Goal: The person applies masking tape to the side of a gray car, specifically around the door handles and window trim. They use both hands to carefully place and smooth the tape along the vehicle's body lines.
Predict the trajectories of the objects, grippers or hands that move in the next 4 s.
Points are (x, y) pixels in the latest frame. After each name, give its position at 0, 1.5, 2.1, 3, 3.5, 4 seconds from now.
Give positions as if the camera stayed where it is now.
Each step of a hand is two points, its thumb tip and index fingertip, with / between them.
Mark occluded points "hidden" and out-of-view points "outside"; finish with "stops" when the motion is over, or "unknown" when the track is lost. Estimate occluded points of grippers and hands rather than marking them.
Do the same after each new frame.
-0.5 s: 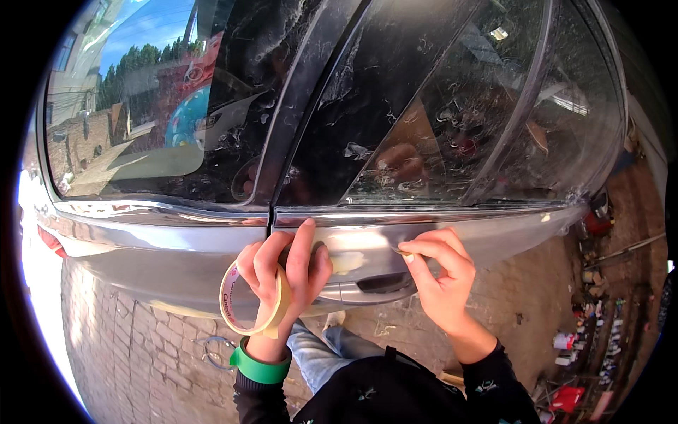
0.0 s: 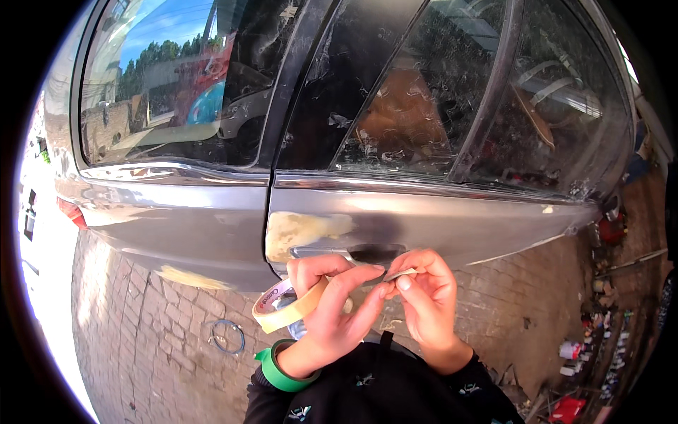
roll of yellow masking tape: (289, 302) (271, 281) (286, 254) (280, 249) (286, 250) (286, 249)
short strip of yellow masking tape: (403, 275) (402, 244) (367, 223) (372, 217) (376, 214) (371, 208)
left hand: (380, 287)/(376, 270) (338, 243)/(338, 223) (344, 225)/(360, 208) (346, 222)/(359, 205) (347, 218)/(358, 200) (355, 210)/(345, 205)
right hand: (401, 281)/(400, 266) (399, 238)/(397, 226) (382, 234)/(376, 211) (390, 235)/(385, 205) (399, 227)/(387, 202) (394, 223)/(386, 199)

